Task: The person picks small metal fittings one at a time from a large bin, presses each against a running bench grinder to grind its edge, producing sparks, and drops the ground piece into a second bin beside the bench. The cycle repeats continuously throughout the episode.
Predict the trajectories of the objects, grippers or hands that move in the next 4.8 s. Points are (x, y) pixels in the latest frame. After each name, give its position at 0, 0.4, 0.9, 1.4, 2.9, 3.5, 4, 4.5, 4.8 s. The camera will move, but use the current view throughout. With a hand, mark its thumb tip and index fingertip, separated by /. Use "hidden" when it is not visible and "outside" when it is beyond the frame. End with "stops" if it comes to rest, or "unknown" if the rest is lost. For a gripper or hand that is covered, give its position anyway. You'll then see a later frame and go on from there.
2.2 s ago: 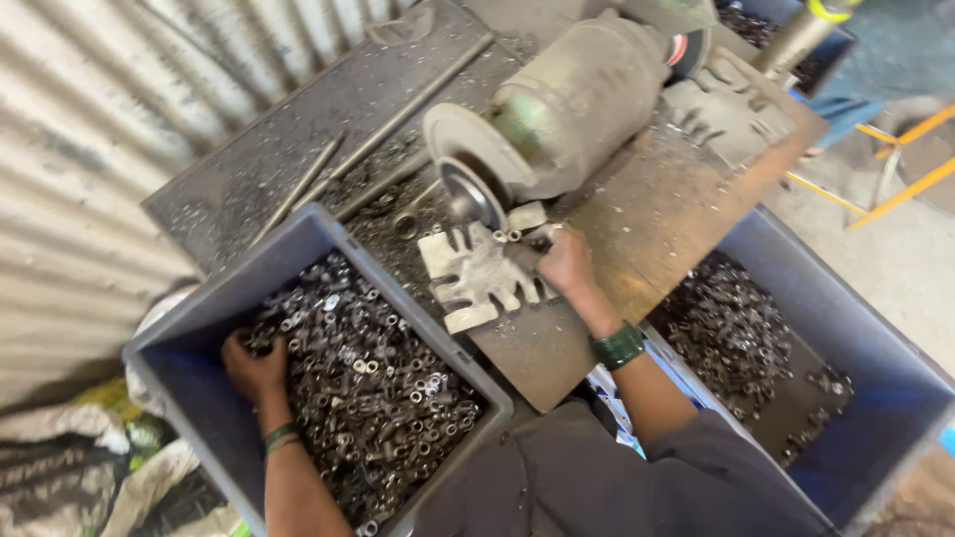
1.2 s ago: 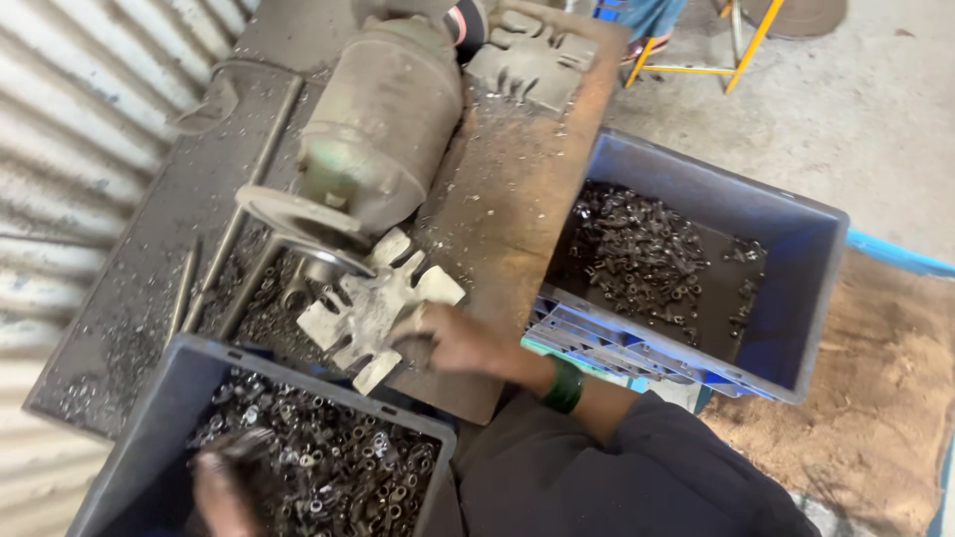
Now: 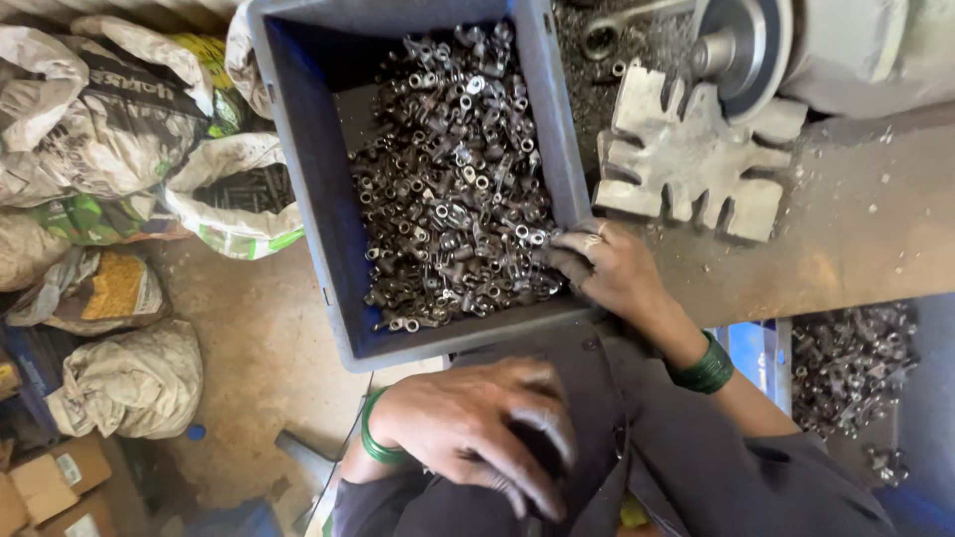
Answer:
small metal two-eyed fitting: (531, 236) (531, 236) (519, 240) (755, 179) (728, 139) (726, 134) (739, 148) (729, 137) (734, 139)
left hand: (513, 519)/(544, 527) outside outside outside (545, 260)/(551, 244) (543, 260)/(553, 241) (547, 252)/(551, 232) stops
right hand: (552, 257)/(559, 238) (530, 289)/(530, 253) (509, 292)/(515, 261) (741, 202)/(762, 189) (724, 157)/(745, 150) (724, 151)/(742, 143) (725, 173)/(749, 171) (734, 154)/(747, 147) (739, 159)/(756, 155)

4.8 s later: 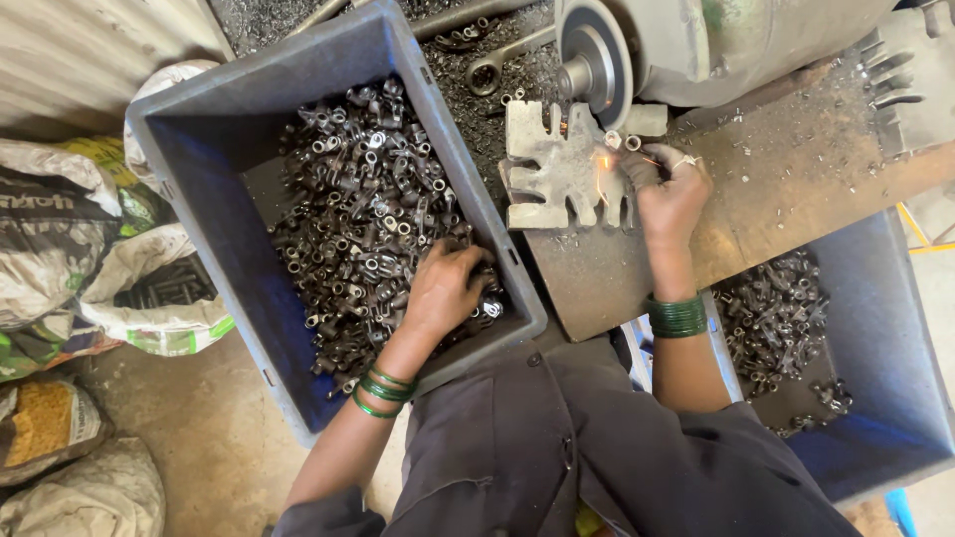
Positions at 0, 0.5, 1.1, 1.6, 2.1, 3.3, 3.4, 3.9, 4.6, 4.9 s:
left hand: (484, 280)/(486, 258) (495, 275)/(485, 256) (514, 274)/(503, 260) (535, 285)/(526, 268) (539, 286)/(531, 268) (529, 289)/(529, 271) (530, 295)/(528, 274) (531, 280)/(525, 260) (535, 277)/(530, 259) (529, 277)/(522, 266)
right hand: (631, 158)/(645, 151) (858, 240)/(863, 225) (539, 254)/(550, 245) (537, 260)/(549, 246) (546, 255)/(563, 252) (539, 288)/(561, 276) (536, 280)/(559, 272) (538, 251)/(544, 244) (545, 255)/(560, 248) (539, 255)/(550, 252)

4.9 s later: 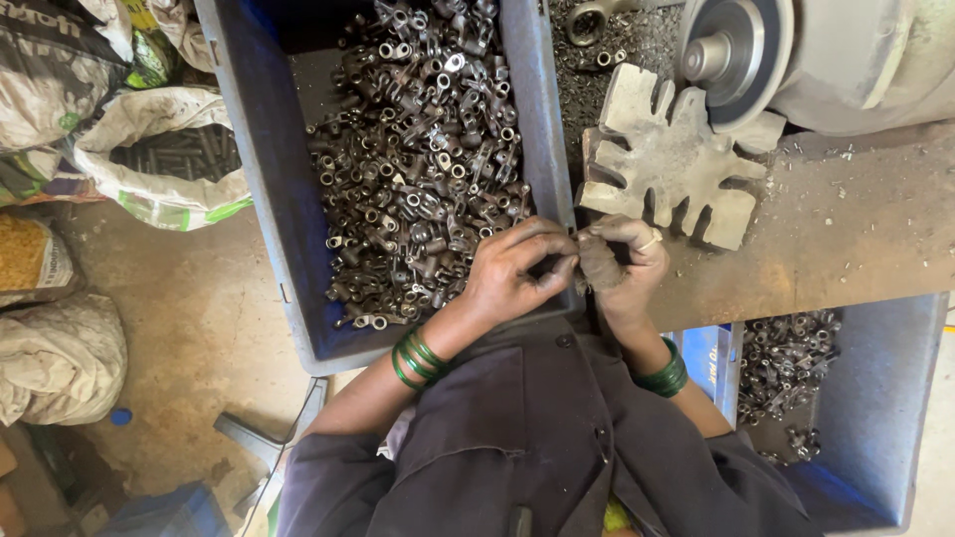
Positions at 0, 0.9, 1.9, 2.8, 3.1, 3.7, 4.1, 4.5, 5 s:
small metal two-eyed fitting: hidden hidden hidden hidden hidden (513, 198) (667, 175) (694, 155) (698, 138)
handful of dark metal fittings: hidden hidden (391, 42) (384, 66) (377, 72) (502, 200) (455, 227) stops
left hand: (571, 260)/(568, 247) (558, 261)/(558, 239) (418, 58)/outside (400, 83)/(383, 31) (382, 87)/(383, 48) (503, 226)/(536, 209) (448, 184)/(466, 179) (455, 197)/(432, 173) (439, 184)/(445, 181)
right hand: (584, 240)/(595, 239) (567, 248)/(572, 231) (529, 249)/(539, 234) (528, 252)/(539, 239) (533, 240)/(545, 227) (529, 238)/(521, 228) (671, 191)/(677, 178) (683, 181)/(702, 162) (696, 158)/(715, 149)

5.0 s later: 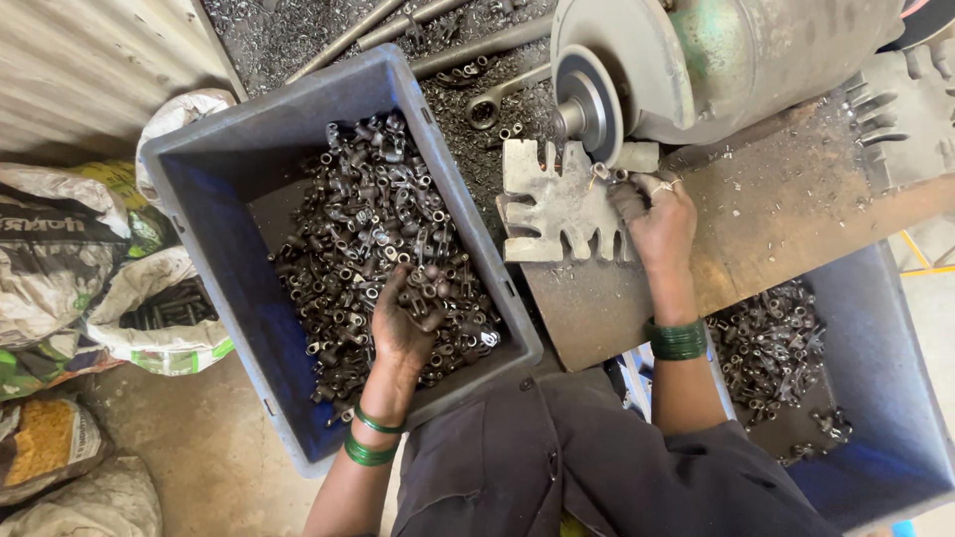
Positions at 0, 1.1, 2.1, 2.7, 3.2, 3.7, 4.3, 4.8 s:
small metal two-eyed fitting: hidden hidden (449, 301) (475, 311) (482, 317) (599, 212) (611, 179) (611, 176)
handful of dark metal fittings: (421, 303) (436, 302) (453, 323) (463, 328) (461, 317) (459, 305) (455, 305) (454, 293)
left hand: (400, 272)/(406, 268) (414, 271)/(430, 248) (431, 267)/(470, 281) (465, 286)/(478, 283) (482, 294)/(478, 293) (460, 290)/(470, 276) (433, 283)/(443, 283) (438, 287)/(444, 280)
right hand: (614, 189)/(628, 178) (613, 198)/(629, 185) (675, 305)/(667, 263) (490, 323)/(494, 297) (490, 334)/(483, 310) (611, 229)/(616, 210) (612, 200)/(627, 187) (618, 190)/(631, 182)

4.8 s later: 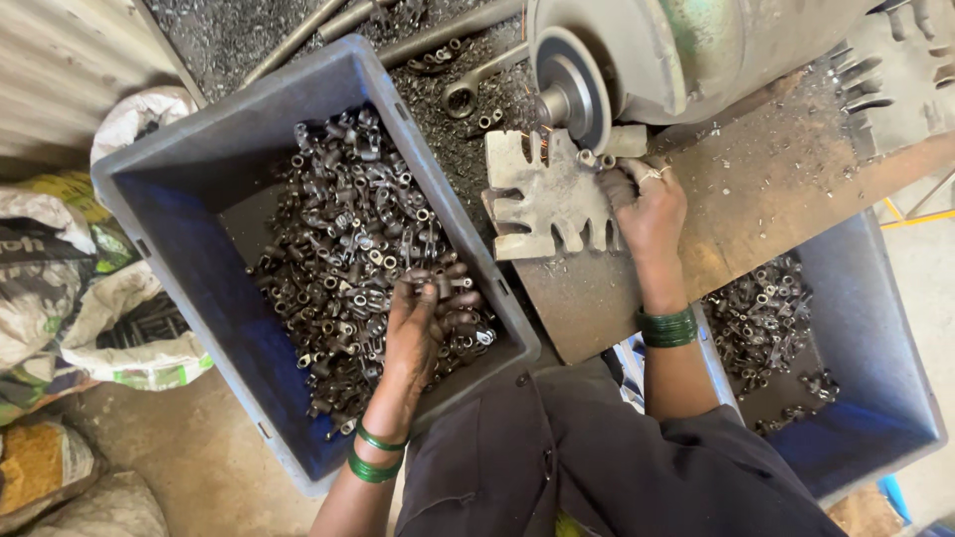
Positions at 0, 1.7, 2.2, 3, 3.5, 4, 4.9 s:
small metal two-eyed fitting: hidden hidden hidden hidden (582, 179) (590, 155) (588, 147)
left hand: (427, 283)/(433, 275) outside outside/(541, 536) (468, 343)/(428, 275) (462, 344)/(418, 279) (410, 294)/(398, 266) (417, 312)/(392, 261)

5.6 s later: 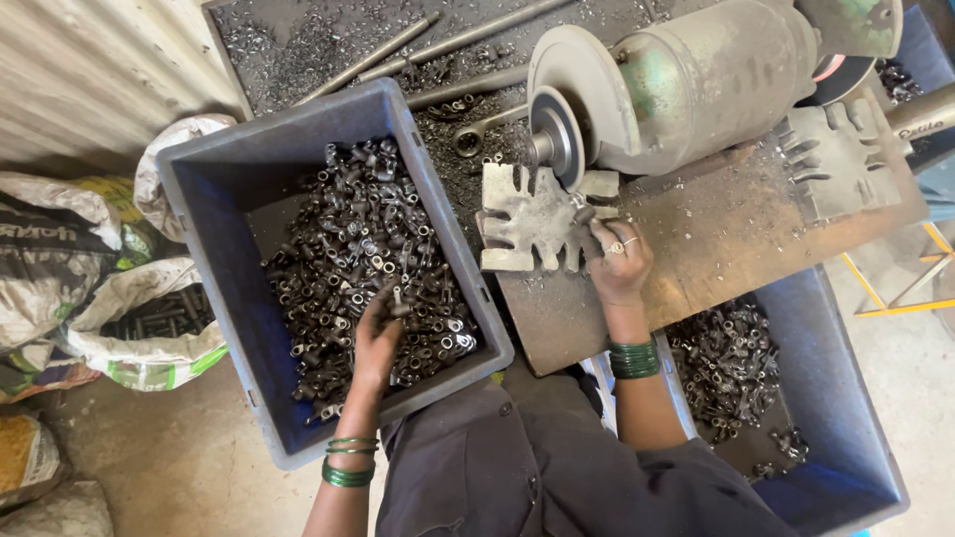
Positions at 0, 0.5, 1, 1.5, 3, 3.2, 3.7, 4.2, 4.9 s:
small metal two-eyed fitting: (588, 215) (580, 201) (703, 252) hidden hidden hidden hidden hidden hidden
shiny metal two-eyed fitting: (464, 342) (464, 342) (464, 342) (464, 342) (437, 348) (431, 356) (430, 355) (435, 352) (580, 227)
handful of dark metal fittings: hidden hidden hidden hidden hidden hidden (343, 185) (343, 198) (329, 242)
left hand: (399, 324)/(396, 280) (405, 321)/(390, 280) (415, 326)/(409, 291) (440, 340)/(441, 315) (356, 190)/(310, 177) (380, 175)/(295, 158) (375, 190)/(321, 166) (365, 210)/(327, 178) (356, 259)/(345, 239)
right hand: (581, 227)/(593, 220) (579, 216)/(593, 210) (705, 270)/(719, 265) (517, 341)/(523, 329) (447, 361)/(446, 330) (444, 367)/(439, 340) (446, 367)/(437, 340) (449, 364)/(443, 335) (586, 243)/(593, 228)

